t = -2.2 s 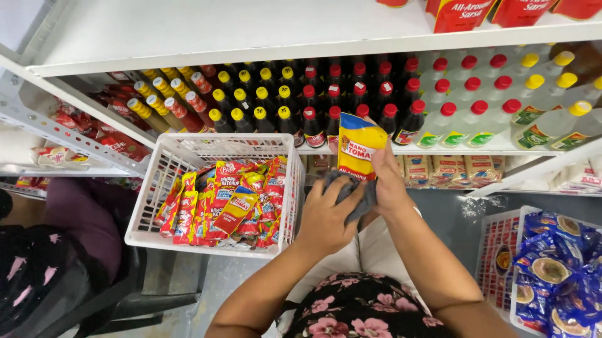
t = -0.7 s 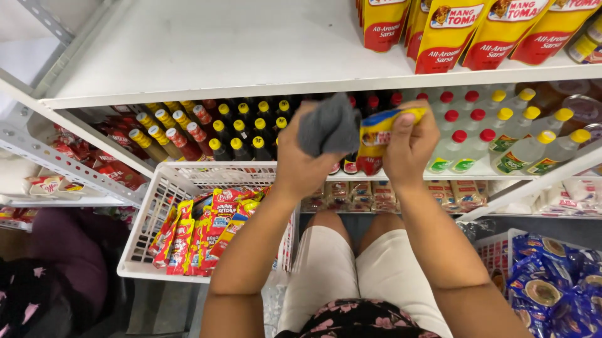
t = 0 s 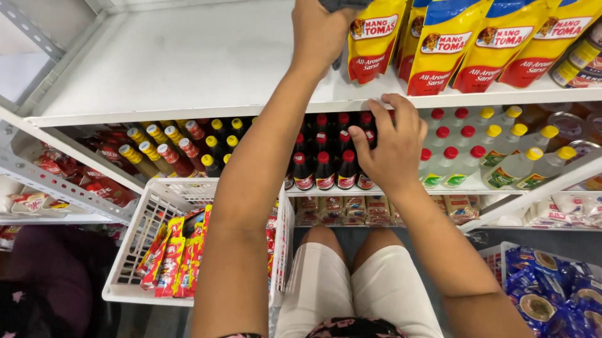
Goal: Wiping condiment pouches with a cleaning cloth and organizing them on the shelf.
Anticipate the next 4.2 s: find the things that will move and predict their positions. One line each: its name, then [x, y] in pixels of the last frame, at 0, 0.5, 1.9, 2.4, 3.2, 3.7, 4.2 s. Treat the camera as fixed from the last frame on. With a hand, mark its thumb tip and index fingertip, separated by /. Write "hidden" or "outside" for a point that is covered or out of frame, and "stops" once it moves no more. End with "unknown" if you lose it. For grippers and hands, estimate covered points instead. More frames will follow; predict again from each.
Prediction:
gray cleaning cloth: [342, 6] [355, 9] [199, 215] [235, 260] [236, 253] stops
left hand: [359, 10]/outside [365, 14]/outside [204, 221]/[192, 213] [237, 270]/[229, 255] [241, 270]/[221, 252] [243, 264]/[225, 250] [244, 259]/[225, 255]
right hand: [354, 127]/[373, 103] [338, 109]/[363, 81] [237, 228]/[238, 216] [235, 243]/[239, 235] stops

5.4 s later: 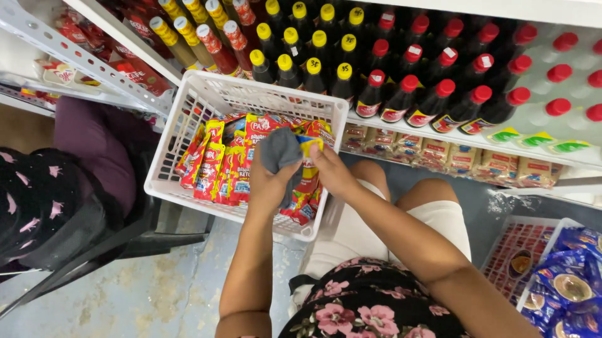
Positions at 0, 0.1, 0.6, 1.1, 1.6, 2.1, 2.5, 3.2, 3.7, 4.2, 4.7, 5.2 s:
gray cleaning cloth: [280, 155] [273, 153] [360, 146] [393, 181] [443, 163] [446, 185] outside outside outside [288, 77] [272, 136] [240, 123]
yellow Mang Tomas sauce pouch: [309, 161] [315, 159] [381, 165] [429, 147] [487, 144] [571, 138] outside outside outside hidden hidden hidden
left hand: [297, 164]/[281, 137] [297, 163]/[270, 130] [382, 165]/[379, 137] [395, 199]/[401, 185] [436, 180]/[436, 152] [439, 188]/[446, 169] outside outside outside [290, 77]/[278, 59] [273, 141]/[268, 132] [240, 124]/[231, 120]
right hand: [313, 146]/[297, 149] [335, 138]/[310, 140] [402, 147]/[357, 134] [482, 133]/[434, 104] [463, 130]/[427, 132] outside/[591, 118] outside outside [574, 21]/[583, 3] [346, 124]/[343, 112] [291, 136]/[292, 120] [312, 136]/[310, 120]

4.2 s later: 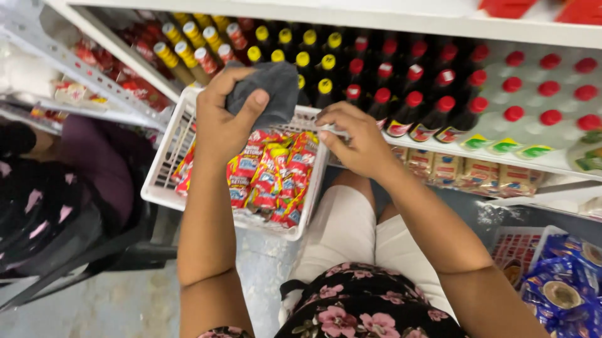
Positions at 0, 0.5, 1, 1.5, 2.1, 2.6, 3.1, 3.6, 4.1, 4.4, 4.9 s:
gray cleaning cloth: [266, 93] [263, 152] [233, 140] [224, 136] [180, 146] [246, 155] [259, 166] [226, 179] [235, 180] [232, 177] [228, 162]
red Papa banana ketchup pouch: [248, 158] [248, 158] [248, 158] [248, 158] [248, 158] [244, 160] [224, 150] [230, 166] [232, 163] [232, 163] [229, 173]
left hand: [267, 92]/[258, 78] [264, 157]/[259, 148] [234, 141]/[225, 138] [223, 138]/[218, 135] [177, 143]/[173, 143] [251, 161]/[236, 145] [262, 163]/[266, 149] [226, 183]/[222, 169] [232, 183]/[216, 167] [230, 182]/[214, 170] [227, 166]/[211, 150]
right hand: [321, 135]/[319, 125] [279, 151]/[280, 137] [300, 152]/[298, 137] [303, 150]/[301, 136] [281, 161]/[279, 153] [274, 169]/[275, 162] [274, 166]/[277, 163] [276, 165]/[278, 161] stops

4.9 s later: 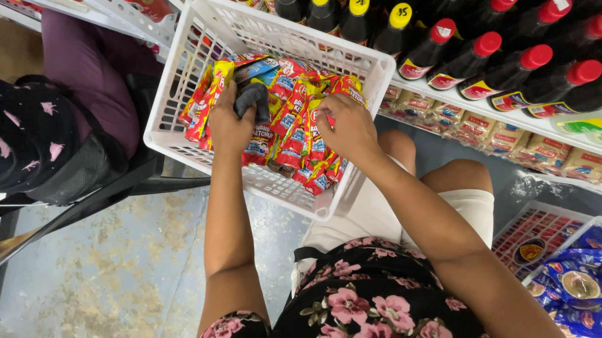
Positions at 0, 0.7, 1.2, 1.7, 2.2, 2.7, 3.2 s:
gray cleaning cloth: [252, 100] [266, 109] [282, 168] [422, 217] [468, 139] [458, 158] [422, 168]
red Papa banana ketchup pouch: [259, 127] [251, 80] [336, 137] [435, 172] [519, 142] [537, 168] [565, 120]
left hand: [251, 106]/[230, 82] [264, 119]/[255, 78] [266, 173]/[296, 126] [412, 220]/[439, 157] [455, 167]/[497, 132] [434, 181]/[480, 144] [418, 176]/[436, 156]
right hand: [320, 115]/[323, 112] [322, 116]/[325, 113] [349, 126]/[332, 98] [467, 163]/[405, 91] [511, 125]/[444, 92] [555, 117]/[462, 85] outside/[572, 25]

